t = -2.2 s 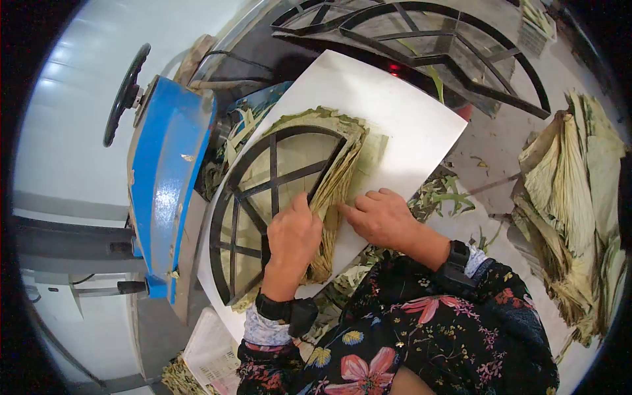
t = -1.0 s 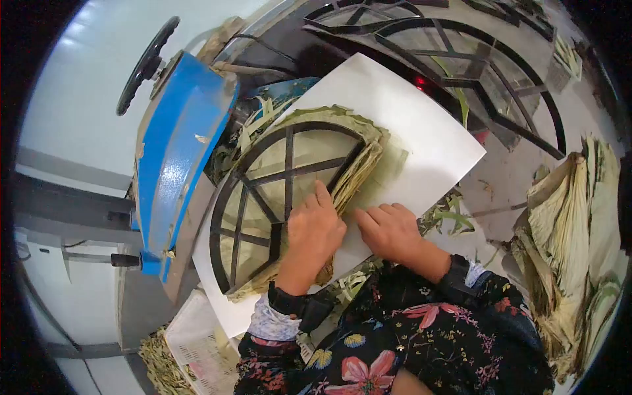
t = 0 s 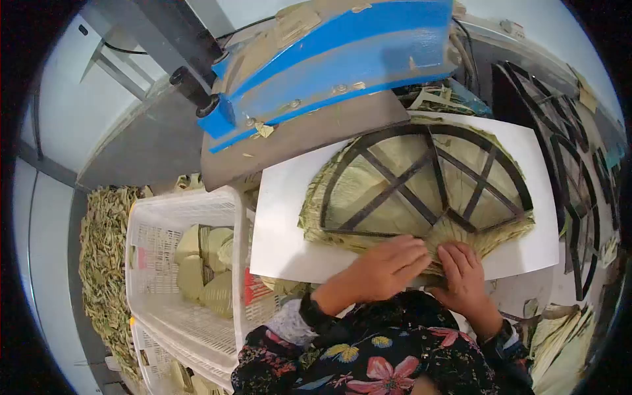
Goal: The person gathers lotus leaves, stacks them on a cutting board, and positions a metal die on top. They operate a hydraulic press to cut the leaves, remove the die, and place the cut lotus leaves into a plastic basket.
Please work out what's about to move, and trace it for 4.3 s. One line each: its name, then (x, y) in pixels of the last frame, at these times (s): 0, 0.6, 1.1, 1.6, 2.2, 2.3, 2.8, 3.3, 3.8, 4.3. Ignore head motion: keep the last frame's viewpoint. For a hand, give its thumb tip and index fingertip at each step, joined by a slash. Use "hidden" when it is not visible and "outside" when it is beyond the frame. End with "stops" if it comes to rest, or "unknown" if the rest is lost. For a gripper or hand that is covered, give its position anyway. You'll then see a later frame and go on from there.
blue hydraulic press swing arm: (326, 69) (336, 64) (342, 89) (380, 108) (403, 120) (403, 121) (406, 126) (455, 135) (476, 139) (486, 141)
left hand: (411, 273)/(424, 257) (182, 61)/(188, 62) (182, 107)/(187, 100) (168, 105)/(190, 96) (202, 131)/(213, 122) (206, 135)/(216, 127) (219, 140)/(229, 135) (306, 175)/(331, 143) (520, 239)/(499, 193) (519, 242)/(523, 215)
right hand: (430, 287)/(439, 251) (437, 280)/(437, 262) (434, 284)/(438, 261) (447, 270)/(434, 173) (484, 240)/(465, 253) (477, 240)/(459, 253) (475, 238)/(454, 252) (591, 227)/(568, 232) (614, 201)/(598, 208) (608, 192)/(594, 200)

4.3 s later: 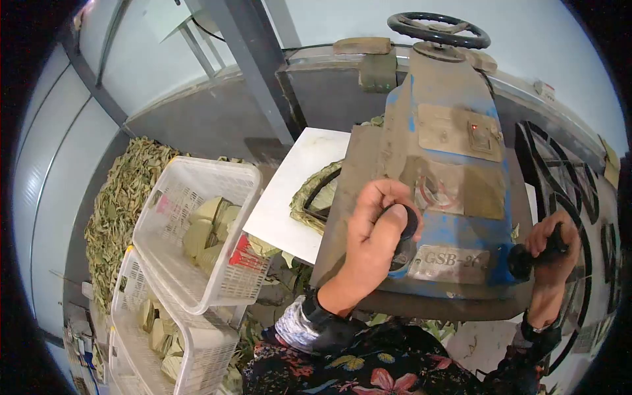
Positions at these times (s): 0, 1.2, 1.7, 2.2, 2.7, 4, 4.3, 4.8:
fan-shaped black metal cutting die: (322, 196) (322, 196) (322, 196) (322, 196) (404, 197) (487, 198) (568, 251) (561, 277)
blue hydraulic press swing arm: (454, 173) (363, 126) (361, 89) stops
ring of lotus leaf trimmings: hidden hidden (408, 266) (373, 250) (295, 353) hidden hidden hidden
left hand: (398, 211)/(407, 192) (288, 175)/(247, 139) (371, 274)/(388, 246) (333, 287)/(331, 249) (303, 331)/(309, 320) (404, 338)/(441, 333) (423, 295)/(442, 269) (429, 281)/(448, 264)
right hand: (571, 222)/(552, 232) (490, 216)/(510, 215) (484, 213)/(487, 210) (418, 261)/(423, 229) (415, 232)/(419, 211) (528, 249)/(536, 245) (583, 286)/(586, 289) (583, 297)/(584, 300)

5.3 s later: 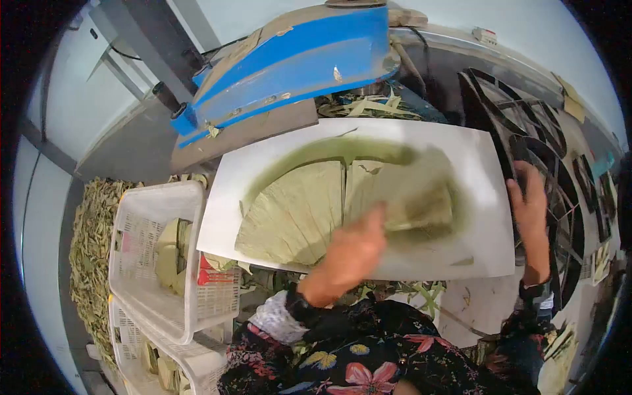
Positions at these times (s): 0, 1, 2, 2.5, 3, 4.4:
stack of dried lotus leaves: (341, 207) (290, 241) (123, 359) (207, 367) hidden hidden
left hand: (379, 243)/(387, 219) (265, 284)/(271, 265) (123, 379)/(124, 376) (207, 383)/(204, 382) (130, 317)/(124, 310) outside
right hand: (514, 182)/(521, 164) (293, 206)/(298, 184) (329, 205)/(330, 191) (336, 204)/(331, 191) (260, 294)/(256, 278) outside

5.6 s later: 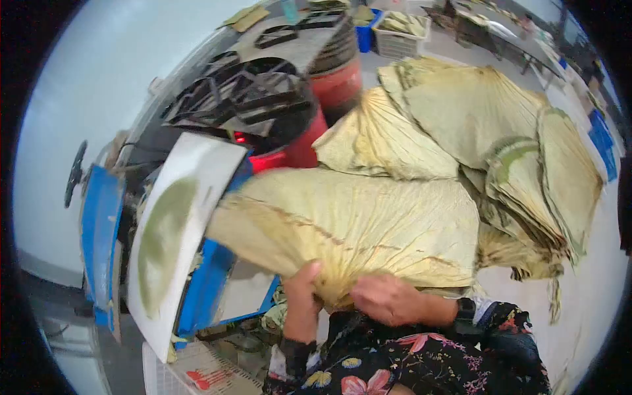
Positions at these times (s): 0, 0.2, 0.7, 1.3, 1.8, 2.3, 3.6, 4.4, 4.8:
stack of dried lotus leaves: (351, 227) (219, 195) (91, 239) (128, 245) (133, 213) (121, 191) (177, 278) (172, 244) (140, 206)
left hand: (316, 264)/(314, 247) (206, 305)/(190, 277) (137, 361)/(128, 346) (127, 346)/(120, 340) (125, 355)/(117, 327) (117, 314)/(110, 303) (159, 327)/(159, 318) (176, 345)/(169, 346) (130, 324)/(122, 318)
right hand: (371, 310)/(361, 297) (313, 341)/(290, 297) (153, 268)/(148, 244) (145, 233)/(145, 225) (141, 180)/(145, 165) (139, 154)/(142, 141) (166, 337)/(154, 334) (165, 245)/(166, 236) (152, 192)/(151, 184)

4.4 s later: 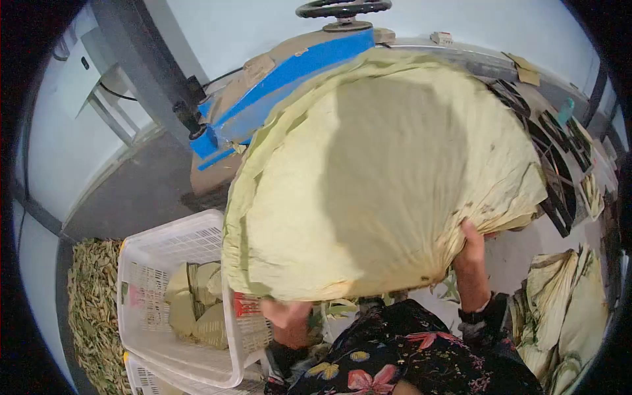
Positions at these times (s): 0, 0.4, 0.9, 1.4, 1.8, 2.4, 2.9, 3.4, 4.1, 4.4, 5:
fan-shaped black metal cutting die: (555, 178) (555, 178) (555, 178) (555, 178) (555, 178) (555, 178) (555, 178) (555, 178) (459, 111) (338, 142) (390, 151)
stack of dried lotus leaves: (380, 183) (403, 126) (406, 165) (399, 138) (401, 150) (386, 209) (376, 190) (372, 199) stops
left hand: (297, 284)/(278, 269) (302, 235)/(287, 209) (327, 229)/(313, 212) (312, 211)/(294, 199) (315, 218)/(301, 203) (295, 226)/(296, 218) (389, 226)/(384, 185) (401, 244)/(396, 217) (402, 248)/(394, 219) (400, 250)/(394, 221) (400, 244)/(394, 218)
right hand: (461, 223)/(451, 207) (497, 172)/(486, 155) (483, 176)/(471, 159) (488, 168)/(477, 154) (485, 169)/(470, 154) (457, 202)/(457, 193) (445, 192)/(443, 191) (517, 165)/(527, 151) (526, 171)/(517, 156) (426, 188)/(410, 178) (402, 197)/(392, 186)

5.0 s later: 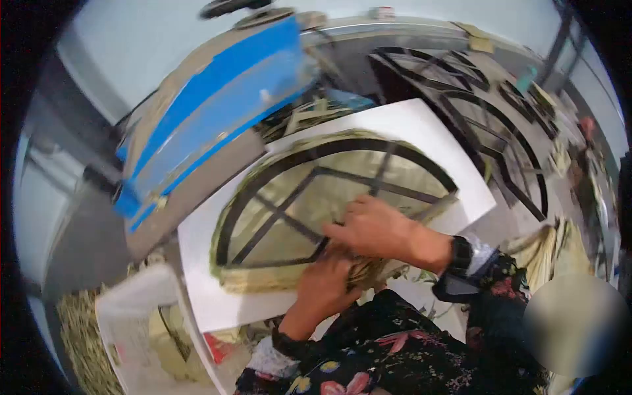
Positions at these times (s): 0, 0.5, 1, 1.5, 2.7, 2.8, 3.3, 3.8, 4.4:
stack of dried lotus leaves: (326, 212) (324, 213) (323, 211) (323, 211) (315, 218) (314, 217) (311, 222) (308, 227) (306, 231)
left hand: (359, 286)/(348, 259) (363, 286)/(348, 250) (358, 284)/(346, 251) (344, 318)/(345, 306) (327, 269)/(337, 270) (324, 269)/(336, 270) (288, 286)/(290, 274) (292, 282)/(291, 273) (322, 296)/(310, 270)
right hand: (353, 234)/(338, 223) (350, 234)/(335, 225) (352, 234)/(336, 225) (344, 284)/(346, 264) (338, 255)/(341, 256) (335, 254)/(338, 256) (329, 259)/(333, 258) (329, 263)/(333, 262) (334, 263)/(332, 259)

